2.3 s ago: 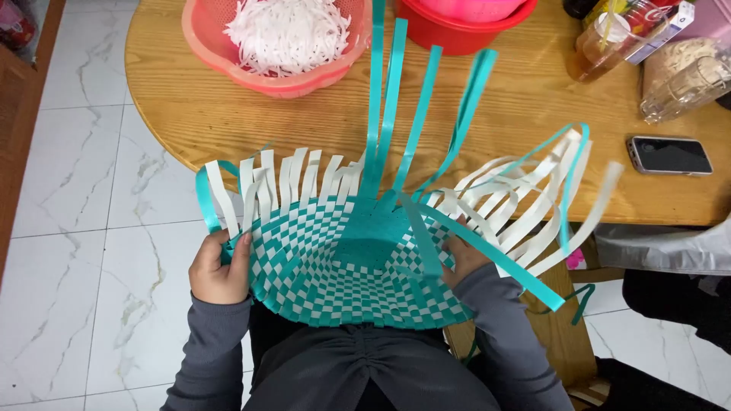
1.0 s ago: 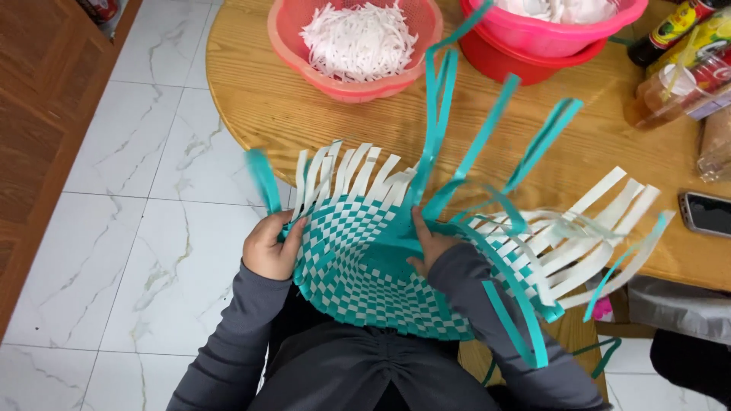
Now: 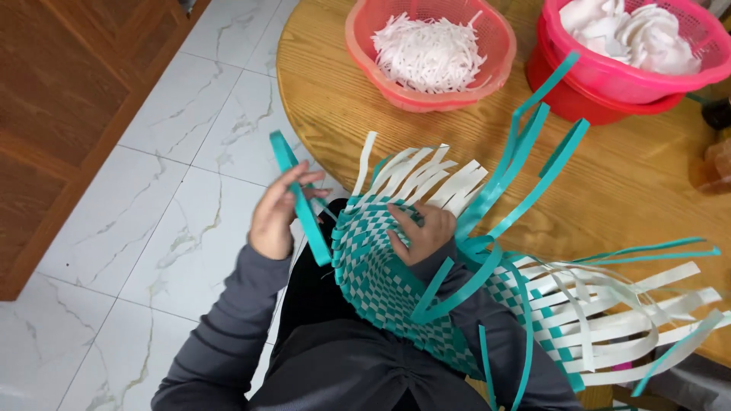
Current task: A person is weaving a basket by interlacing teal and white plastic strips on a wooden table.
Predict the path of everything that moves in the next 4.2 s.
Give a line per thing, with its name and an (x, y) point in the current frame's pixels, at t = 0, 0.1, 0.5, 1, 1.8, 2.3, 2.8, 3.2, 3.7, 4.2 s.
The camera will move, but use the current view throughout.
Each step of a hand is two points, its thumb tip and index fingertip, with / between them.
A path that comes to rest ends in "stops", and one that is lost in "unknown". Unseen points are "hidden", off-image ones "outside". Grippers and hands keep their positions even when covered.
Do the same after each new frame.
teal and white woven basket: (425, 285) (427, 286) (430, 286) (437, 289) (450, 280) (458, 288) (466, 292) (436, 284) (410, 273) (413, 273)
left hand: (287, 192)/(305, 165) (281, 220)/(291, 162) (328, 214)/(320, 184) (363, 227)/(361, 208) (336, 223)/(337, 208) (368, 265)/(383, 212) (429, 215)/(427, 207) (361, 204)/(350, 203) (238, 151)/(265, 174) (242, 154)/(292, 160)
right hand: (390, 228)/(385, 205) (392, 229)/(386, 206) (389, 238)/(391, 201) (403, 259)/(403, 227) (324, 298)/(352, 234) (378, 270)/(388, 276) (393, 250)/(382, 251) (375, 233)/(377, 229) (347, 196)/(349, 177) (352, 209)/(348, 187)

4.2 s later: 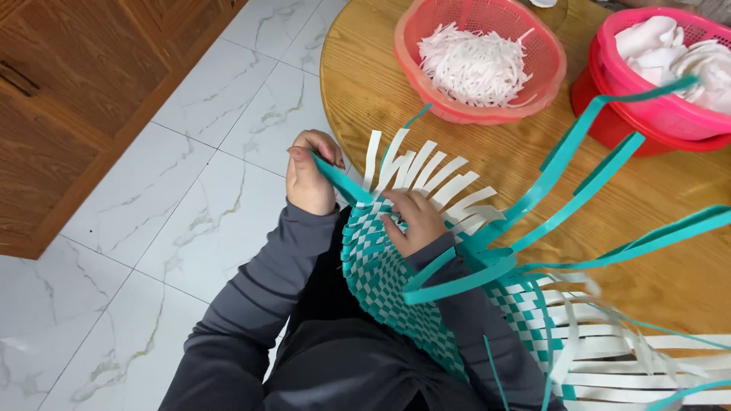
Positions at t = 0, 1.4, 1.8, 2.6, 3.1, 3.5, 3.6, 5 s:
left hand: (286, 146)/(331, 158) (368, 199)/(363, 193) (354, 194)/(358, 191) (387, 198)/(386, 182) (374, 195)/(370, 188) (385, 196)/(386, 178) (384, 196)/(386, 184) (388, 198)/(383, 173)
right hand: (383, 212)/(381, 190) (389, 217)/(389, 201) (390, 218)/(389, 202) (390, 217)/(391, 206) (392, 213)/(395, 201) (392, 205)/(398, 201) (393, 203)/(398, 203) (413, 199)/(405, 198)

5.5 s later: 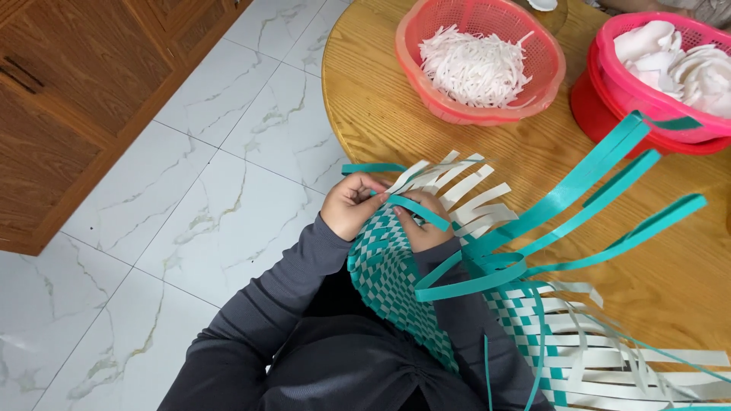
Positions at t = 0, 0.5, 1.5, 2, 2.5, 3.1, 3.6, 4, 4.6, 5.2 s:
left hand: (387, 195)/(387, 188) (388, 200)/(391, 176) (389, 229)/(384, 231) (387, 197)/(381, 195) (391, 193)/(382, 172) (385, 183)/(386, 180) (396, 189)/(390, 185) (403, 191)/(398, 195) (404, 199)/(397, 200) (400, 203)/(396, 202)
right hand: (398, 204)/(400, 195) (397, 203)/(396, 193) (407, 202)/(406, 206) (387, 216)/(399, 191) (419, 203)/(410, 210) (420, 202)/(411, 210) (421, 202)/(417, 197) (424, 193)/(427, 177) (426, 194)/(449, 198) (405, 196)/(412, 188)

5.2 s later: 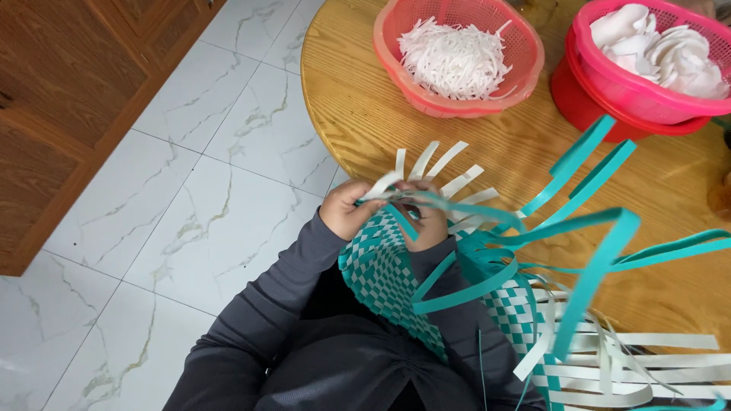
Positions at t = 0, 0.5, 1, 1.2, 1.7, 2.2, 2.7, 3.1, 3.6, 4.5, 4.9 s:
left hand: (385, 200)/(381, 198) (381, 180)/(382, 181) (384, 189)/(386, 185) (386, 184)/(385, 183) (390, 188)/(388, 184) (390, 197)/(398, 184) (389, 199)/(393, 175) (394, 207)/(399, 174) (400, 192)/(399, 187) (389, 202)/(393, 185) (382, 183)/(387, 177)
right hand: (389, 192)/(396, 184) (391, 205)/(394, 193) (420, 201)/(444, 190) (414, 203)/(441, 194) (423, 193)/(432, 192) (427, 195)/(440, 191) (419, 198)/(424, 193) (423, 193)/(414, 189) (407, 196)/(402, 179) (418, 201)/(429, 192) (409, 207)/(404, 225)

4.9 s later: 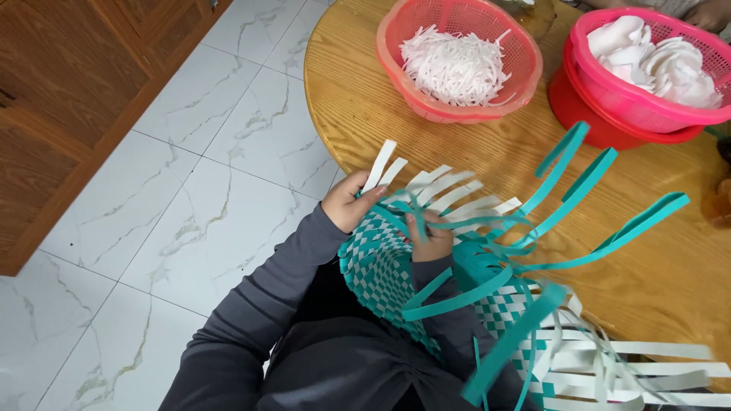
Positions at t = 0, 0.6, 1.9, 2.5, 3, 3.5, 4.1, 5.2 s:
left hand: (383, 186)/(389, 180) (360, 191)/(372, 187) (395, 193)/(391, 167) (396, 197)/(391, 187) (389, 187)/(383, 183) (394, 193)/(393, 180) (409, 193)/(410, 187) (396, 188)/(395, 186)
right hand: (409, 210)/(405, 227) (420, 209)/(418, 217) (419, 208)/(413, 218) (423, 197)/(425, 185) (412, 208)/(407, 206) (420, 208)/(418, 201) (413, 204)/(408, 201) (401, 216)/(400, 216)

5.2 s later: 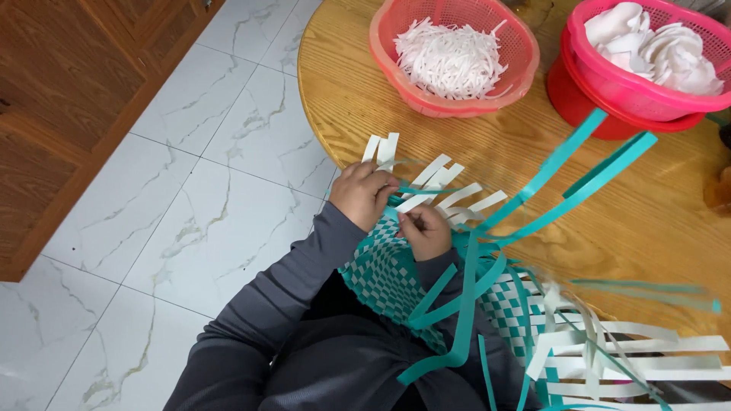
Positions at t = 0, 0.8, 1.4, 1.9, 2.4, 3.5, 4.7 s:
left hand: (395, 184)/(393, 183) (399, 194)/(402, 193) (395, 191)/(417, 182) (409, 191)/(406, 182) (406, 190)/(401, 182) (372, 206)/(373, 203) (418, 206)/(428, 191)
right hand: (400, 213)/(399, 213) (408, 209)/(407, 211) (414, 203)/(431, 184) (419, 197)/(413, 197) (415, 209)/(416, 194) (431, 216)/(428, 211) (408, 239)/(423, 216)

